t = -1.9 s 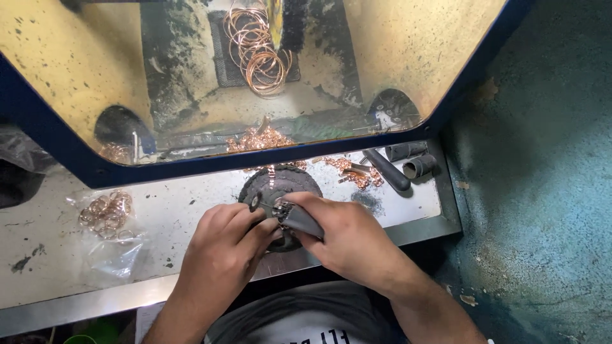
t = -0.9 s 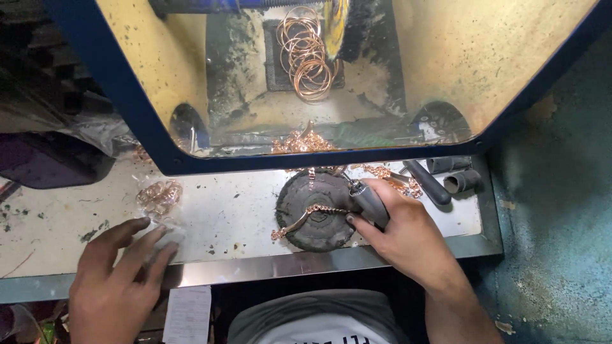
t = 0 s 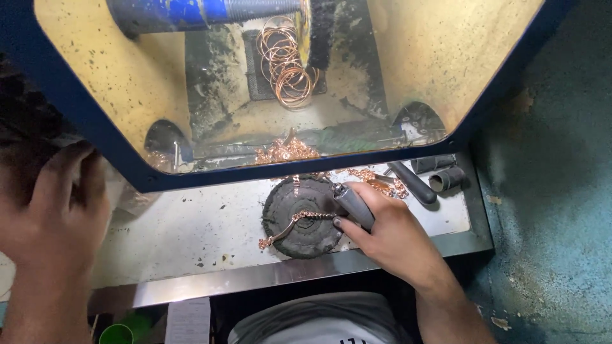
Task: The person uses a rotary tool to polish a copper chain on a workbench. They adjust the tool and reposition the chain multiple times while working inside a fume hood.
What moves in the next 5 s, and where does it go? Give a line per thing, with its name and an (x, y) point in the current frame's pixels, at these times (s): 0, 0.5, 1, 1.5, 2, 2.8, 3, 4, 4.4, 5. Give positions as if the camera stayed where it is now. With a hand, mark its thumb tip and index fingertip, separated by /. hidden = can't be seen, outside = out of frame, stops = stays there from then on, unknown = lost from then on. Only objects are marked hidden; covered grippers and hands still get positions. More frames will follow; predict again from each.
copper chain bracelet with plate: (297, 218) (296, 219) (320, 218) (300, 224) (299, 223) (297, 221) (300, 223) (320, 223) stops
clear plastic bag of copper chains: (134, 197) (151, 174) stops
left hand: (89, 146)/(86, 147) (175, 256)/(164, 254) (308, 230)/(311, 223) (283, 236)/(279, 229) (272, 231)/(282, 224) (274, 225)/(277, 221) (292, 234)/(281, 230) (292, 220)/(308, 212) (312, 229)/(307, 214) (304, 230)/(302, 222)
right hand: (340, 224)/(341, 191) (341, 222)/(342, 187) (343, 224)/(347, 186) (340, 227)/(342, 192) (340, 228)/(340, 192) (341, 229)/(341, 194) (341, 230)/(341, 196) (343, 234)/(345, 202) (342, 230)/(349, 200) (347, 231)/(352, 194)

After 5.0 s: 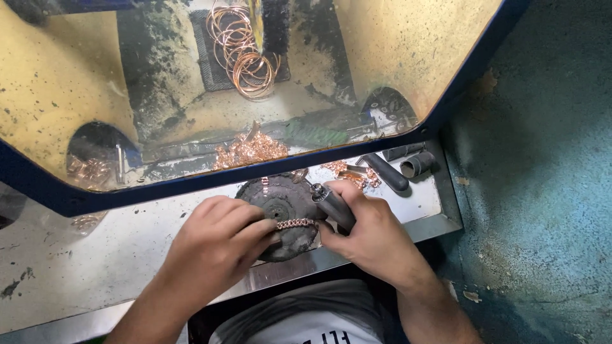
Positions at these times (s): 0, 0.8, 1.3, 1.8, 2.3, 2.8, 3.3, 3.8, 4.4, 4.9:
grey handheld rotary tool: (334, 207) (367, 202) (349, 167) (364, 195) (354, 213) (348, 219) (348, 219) (344, 218) (349, 217) (344, 216)
copper chain bracelet with plate: (290, 224) (304, 218) (298, 215) (294, 218) (300, 214) (292, 218) (293, 218) (294, 218) (289, 222) (297, 214)
left hand: (276, 235)/(274, 226) (295, 223)/(285, 227) (296, 221)/(293, 215) (294, 226)/(296, 212) (293, 224)/(293, 212) (297, 217)/(295, 208) stops
right hand: (322, 229)/(325, 189) (355, 210)/(368, 187) (343, 175)/(360, 167) (351, 209)/(361, 183) (341, 219)/(359, 202) (332, 222)/(352, 209) (333, 222)/(350, 209) (332, 226)/(347, 211) (334, 226)/(352, 207) (330, 224)/(346, 209)

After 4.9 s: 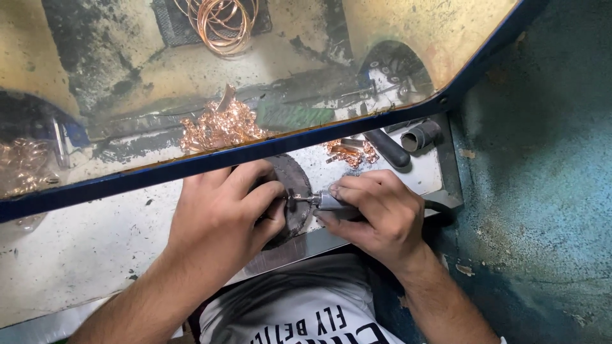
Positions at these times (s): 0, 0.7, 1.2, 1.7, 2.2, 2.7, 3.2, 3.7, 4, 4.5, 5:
grey handheld rotary tool: (334, 201) (368, 148) (345, 206) (338, 204) (336, 203) (338, 206) (337, 205) (341, 203) (337, 205) (331, 203) (331, 204)
left hand: (277, 197)/(276, 190) (270, 206)/(274, 192) (273, 204)/(273, 193) (278, 197)/(273, 193) (278, 196)/(270, 193) (275, 196)/(269, 195) (278, 199)/(265, 197) (275, 201)/(266, 197) (276, 198)/(267, 197) (276, 196)/(271, 190) (277, 196)/(271, 191)
right hand: (319, 209)/(336, 192) (347, 147)/(369, 134) (328, 217)/(345, 192) (323, 212)/(337, 193) (322, 211)/(338, 193) (324, 213)/(339, 194) (324, 214)/(340, 194) (324, 213)/(339, 190) (322, 213)/(338, 192) (315, 212)/(332, 191) (316, 213)/(334, 192)

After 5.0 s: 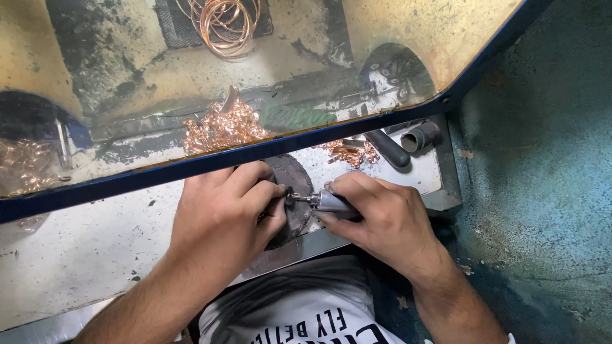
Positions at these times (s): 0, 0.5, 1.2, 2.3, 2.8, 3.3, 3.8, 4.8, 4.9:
grey handheld rotary tool: (334, 204) (349, 198) (347, 202) (343, 205) (356, 197) (354, 198) (355, 185) (366, 186) (369, 185)
copper chain bracelet with plate: (284, 196) (285, 197) (282, 197) (268, 205) hidden hidden hidden (279, 186) (283, 186)
left hand: (281, 196)/(275, 191) (276, 198)/(276, 191) (276, 197)/(273, 190) (274, 198)/(275, 190) (270, 209)/(280, 197) (270, 215)/(288, 196) (278, 208)/(279, 192) (270, 198)/(275, 182) (274, 201)/(279, 182)
right hand: (319, 213)/(337, 191) (331, 213)/(346, 184) (330, 215)/(344, 190) (324, 215)/(340, 190) (340, 210)/(357, 185) (337, 211)/(356, 188) (330, 200)/(351, 161) (351, 196)/(373, 175) (353, 195)/(370, 175)

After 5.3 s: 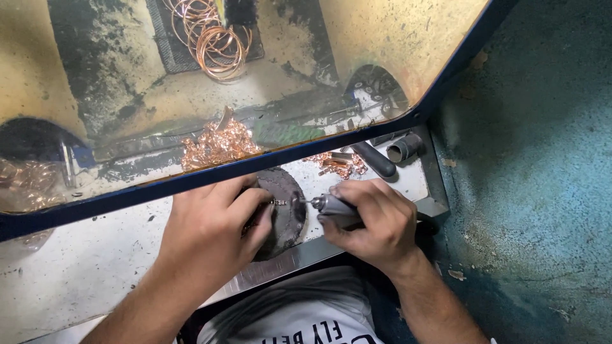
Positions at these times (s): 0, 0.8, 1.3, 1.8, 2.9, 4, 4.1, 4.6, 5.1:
grey handheld rotary tool: (338, 207) (335, 207) (330, 210) (342, 210) (350, 206) (354, 199) (358, 195) (333, 159) (350, 183)
copper chain bracelet with plate: (277, 203) (267, 212) (271, 211) (276, 211) (257, 220) (260, 250) (265, 248) (276, 214) (276, 214)
left hand: (268, 206)/(266, 198) (274, 210)/(274, 199) (277, 206)/(268, 206) (277, 217)/(276, 199) (254, 254)/(239, 230) (257, 233)/(264, 239) (268, 225)/(282, 211) (287, 240)/(278, 213) (273, 239)/(279, 189)
right hand: (320, 213)/(339, 194) (315, 216)/(333, 194) (313, 216)/(328, 198) (322, 216)/(342, 198) (329, 217)/(356, 193) (342, 204)/(360, 185) (350, 200)/(365, 180) (327, 168)/(341, 149) (334, 195)/(348, 167)

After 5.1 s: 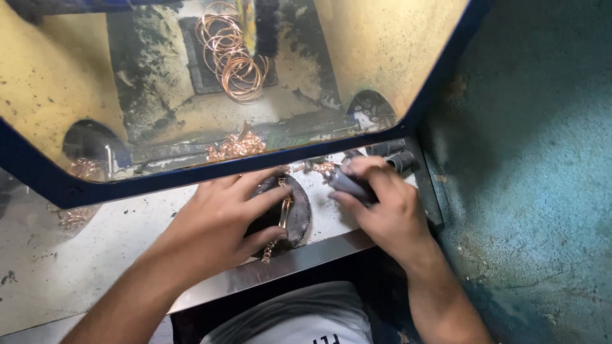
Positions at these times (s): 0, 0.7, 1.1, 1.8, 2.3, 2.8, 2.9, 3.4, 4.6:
grey handheld rotary tool: (351, 186) (336, 213) (332, 215) (330, 212) (328, 221) (329, 224) (328, 219) (328, 215) (327, 212)
right hand: (336, 197)/(349, 173) (324, 223)/(336, 204) (316, 223)/(329, 205) (318, 222)/(332, 204) (316, 231)/(329, 213) (318, 235)/(329, 214) (316, 230)/(328, 211) (317, 228)/(329, 208) (312, 220)/(325, 206)

